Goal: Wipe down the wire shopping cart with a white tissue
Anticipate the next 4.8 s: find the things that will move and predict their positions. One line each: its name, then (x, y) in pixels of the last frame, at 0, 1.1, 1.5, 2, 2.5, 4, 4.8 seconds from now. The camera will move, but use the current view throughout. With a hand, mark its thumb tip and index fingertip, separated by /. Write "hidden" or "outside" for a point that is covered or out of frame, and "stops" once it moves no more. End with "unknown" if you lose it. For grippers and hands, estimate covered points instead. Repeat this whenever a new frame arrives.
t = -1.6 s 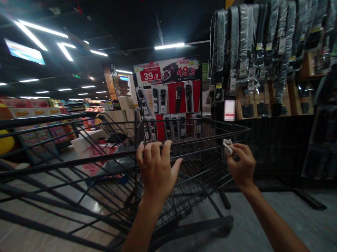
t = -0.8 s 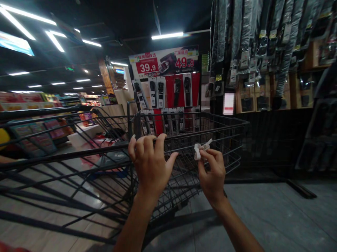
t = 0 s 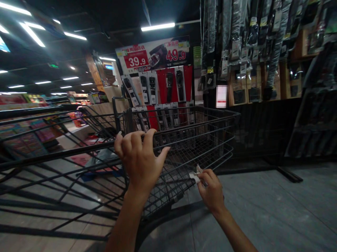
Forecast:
white tissue: (196, 174) (213, 169) (194, 174) (207, 165) (203, 170) (202, 170) (225, 171)
black wire shopping cart: (138, 162) (146, 162) (149, 161) (147, 160) (151, 156) (151, 160) (151, 159)
left hand: (164, 145)/(155, 131) (167, 145)/(157, 131) (168, 145)/(158, 128) (194, 171)/(197, 158) (195, 166)/(198, 153) (197, 169)/(197, 154) (194, 166)/(195, 156)
right hand: (201, 180)/(197, 179) (213, 172)/(212, 172) (196, 178)/(192, 174) (208, 169)/(206, 168) (206, 175)/(202, 172) (200, 174)/(198, 166) (222, 174)/(222, 175)

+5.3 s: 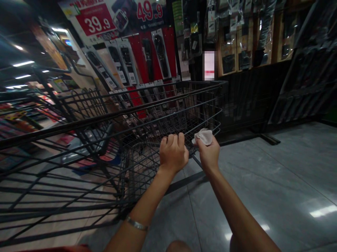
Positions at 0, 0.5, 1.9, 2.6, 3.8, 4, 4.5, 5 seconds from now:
white tissue: (204, 137) (199, 144) (205, 145) (207, 131) (213, 128) (206, 130) (208, 141) (195, 128)
right hand: (197, 137)/(198, 135) (199, 146)/(195, 143) (205, 148)/(201, 147) (206, 135)/(203, 135) (209, 131)/(211, 129) (203, 133)/(201, 129) (206, 145)/(202, 141) (197, 132)/(192, 124)

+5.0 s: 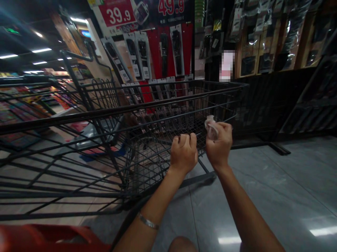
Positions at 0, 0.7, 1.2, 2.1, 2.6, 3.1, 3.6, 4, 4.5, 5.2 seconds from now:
white tissue: (211, 127) (205, 140) (218, 131) (202, 144) (200, 133) (201, 146) (216, 131) (205, 127) (206, 146) (214, 128)
right hand: (212, 131)/(209, 123) (205, 146)/(201, 144) (218, 135)/(222, 129) (203, 149)/(200, 148) (204, 142)/(201, 139) (201, 150)/(199, 150) (218, 134)/(216, 132) (206, 132)/(204, 130) (209, 145)/(207, 147) (217, 132)/(213, 128)

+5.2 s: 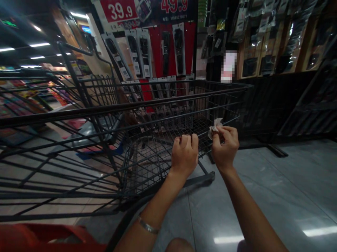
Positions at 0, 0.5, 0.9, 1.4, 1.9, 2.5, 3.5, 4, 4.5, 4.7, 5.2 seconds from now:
white tissue: (215, 129) (214, 140) (222, 121) (222, 130) (227, 137) (227, 123) (231, 115) (231, 119) (226, 134) (235, 130) (232, 119)
right hand: (218, 132)/(214, 128) (213, 142)/(211, 141) (226, 123)/(225, 121) (221, 132)/(219, 131) (227, 136)/(227, 137) (227, 125)/(224, 123) (232, 116)/(232, 116) (230, 120)/(228, 121) (225, 135)/(224, 137) (234, 128)/(235, 130) (230, 120)/(229, 121)

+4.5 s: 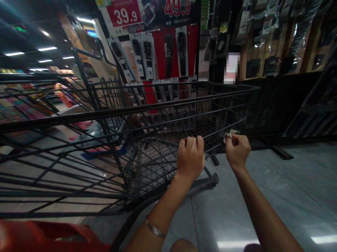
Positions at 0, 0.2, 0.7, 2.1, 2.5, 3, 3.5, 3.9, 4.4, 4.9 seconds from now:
white tissue: (230, 136) (238, 131) (235, 120) (220, 108) (218, 118) (206, 115) (192, 116) (202, 114) (219, 113) (233, 109)
black wire shopping cart: (150, 143) (150, 144) (150, 145) (144, 143) (142, 143) (143, 143) (140, 143) (142, 142) (139, 146) (138, 146)
left hand: (201, 150)/(199, 137) (201, 150)/(200, 137) (201, 150)/(200, 137) (188, 138)/(190, 120) (189, 132)/(189, 115) (188, 135)/(189, 117) (183, 133)/(187, 115) (184, 135)/(188, 117) (182, 137)/(188, 117) (185, 139)/(188, 117)
right hand: (228, 137)/(228, 138) (238, 130)/(239, 132) (233, 122)/(232, 122) (223, 109)/(220, 108) (219, 121)/(216, 120) (208, 120)/(202, 112) (197, 127)/(188, 120) (206, 122)/(199, 116) (221, 117)/(215, 113) (237, 111)/(234, 104)

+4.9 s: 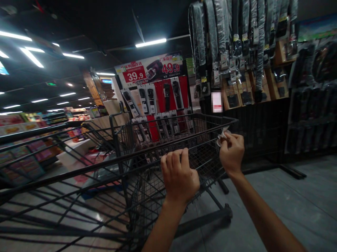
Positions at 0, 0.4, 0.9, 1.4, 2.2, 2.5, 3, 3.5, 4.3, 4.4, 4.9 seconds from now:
white tissue: (222, 137) (203, 145) (193, 135) (229, 137) (191, 152) (170, 169) (190, 170) (176, 156) (198, 164) (188, 161) (168, 160)
black wire shopping cart: (150, 178) (150, 177) (153, 181) (158, 191) (142, 192) (140, 185) (137, 179) (140, 171) (146, 162) (146, 161) (146, 159)
left hand: (186, 168)/(187, 150) (187, 169)/(188, 150) (193, 174)/(190, 154) (204, 187)/(205, 165) (163, 168)/(152, 153) (160, 163)/(151, 150) (164, 158)/(154, 146) (160, 148)/(152, 141) (159, 139)/(153, 135) stops
right hand: (226, 139)/(222, 133) (209, 147)/(202, 142) (202, 140)/(191, 137) (237, 139)/(226, 136) (197, 161)/(187, 155) (180, 175)/(167, 172) (198, 175)/(189, 172) (182, 159)/(174, 158) (200, 168)/(195, 166) (191, 165)/(186, 163) (170, 164)/(166, 163)

